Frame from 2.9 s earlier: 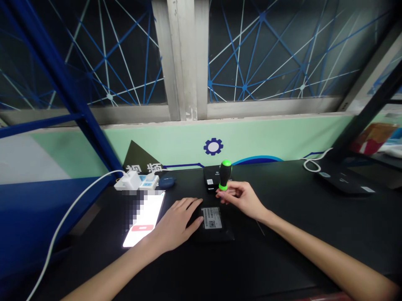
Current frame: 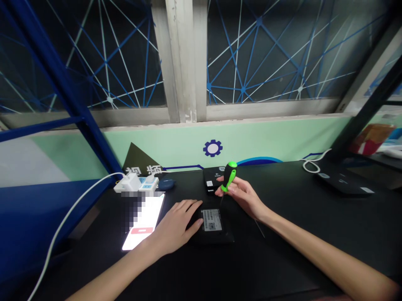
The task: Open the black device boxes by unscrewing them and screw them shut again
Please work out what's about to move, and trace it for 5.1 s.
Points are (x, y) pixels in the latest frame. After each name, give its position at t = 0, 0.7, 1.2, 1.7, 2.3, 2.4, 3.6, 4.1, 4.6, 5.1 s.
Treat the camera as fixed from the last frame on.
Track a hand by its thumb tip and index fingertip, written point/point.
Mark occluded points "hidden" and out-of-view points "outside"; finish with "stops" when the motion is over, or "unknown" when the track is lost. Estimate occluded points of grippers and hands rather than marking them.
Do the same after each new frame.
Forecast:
right hand: (228, 187)/(219, 181) (226, 190)/(219, 184) (226, 190)/(219, 186) (226, 189)/(223, 188) (223, 192)/(223, 185) (223, 191)/(223, 184) (224, 192)/(223, 187) (223, 193)/(221, 186) (222, 194)/(222, 188) (220, 194)/(222, 187)

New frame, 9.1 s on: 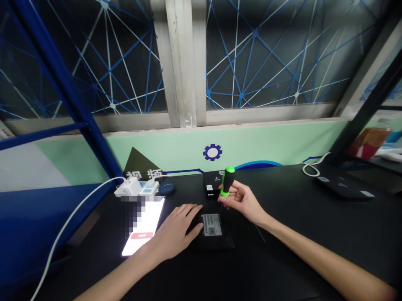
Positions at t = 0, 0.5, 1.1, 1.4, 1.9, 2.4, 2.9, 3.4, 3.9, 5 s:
bright green and black screwdriver: (224, 195) (221, 194) (222, 194) (229, 185) (229, 186) (228, 192) (223, 196) stops
left hand: (201, 224)/(205, 207) (202, 224)/(205, 207) (201, 224)/(205, 206) (200, 225)/(210, 213) (201, 226)/(203, 218) (204, 229)/(204, 206) stops
right hand: (221, 199)/(220, 191) (219, 201)/(218, 202) (218, 200)/(222, 202) (224, 191)/(225, 192) (224, 191)/(225, 193) (224, 195)/(225, 198) (222, 199)/(221, 201) (219, 203)/(225, 202) (220, 202)/(219, 203) (221, 200)/(221, 203)

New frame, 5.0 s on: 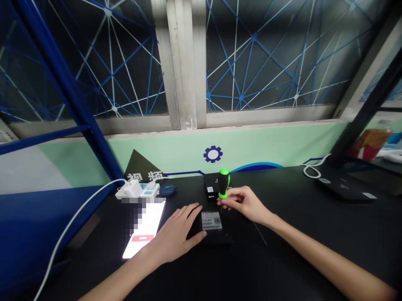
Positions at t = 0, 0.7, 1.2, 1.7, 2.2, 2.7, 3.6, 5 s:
bright green and black screwdriver: (223, 197) (224, 197) (223, 199) (221, 197) (223, 197) (230, 189) (242, 221) (237, 235)
black device box: (210, 227) (211, 226) (211, 226) (211, 226) (211, 226) (210, 227) (211, 227) (207, 213)
left hand: (205, 234)/(205, 208) (205, 233)/(205, 208) (205, 233)/(205, 208) (205, 234)/(205, 208) (205, 233)/(205, 208) (205, 234)/(205, 208) (206, 235)/(199, 204) (200, 220)/(194, 199)
right hand: (222, 203)/(222, 205) (220, 204)/(223, 206) (220, 204)/(222, 207) (220, 202)/(220, 205) (221, 201)/(219, 205) (226, 195)/(226, 189) (230, 205)/(227, 196) (219, 213)/(216, 196)

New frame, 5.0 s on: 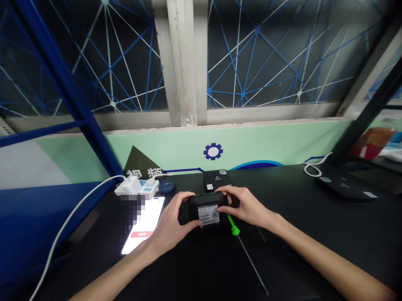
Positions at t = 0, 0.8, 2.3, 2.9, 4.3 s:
black device box: (206, 211) (204, 219) (197, 225) (202, 226) (189, 196)
left hand: (199, 217)/(194, 197) (204, 236)/(202, 206) (194, 211)/(188, 203) (204, 236)/(197, 208) (195, 217)/(194, 212)
right hand: (218, 210)/(215, 193) (225, 207)/(223, 203) (238, 200)/(245, 202) stops

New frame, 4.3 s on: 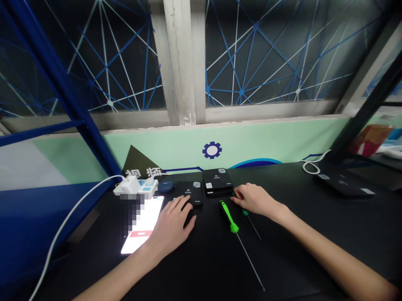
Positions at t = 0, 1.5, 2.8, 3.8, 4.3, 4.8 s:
black device box: (188, 195) (191, 186) stops
black device box: (217, 178) (217, 178) (203, 191) (205, 214) (205, 219) (205, 220)
left hand: (194, 215)/(193, 210) (195, 220)/(200, 207) (194, 216)/(200, 200) (202, 226)/(199, 203) (203, 234)/(197, 204) (204, 238)/(197, 203)
right hand: (234, 198)/(243, 202) (232, 185)/(229, 178) (220, 202)/(210, 195) (221, 199)/(215, 200) (229, 208)/(223, 208) (221, 211)/(212, 196)

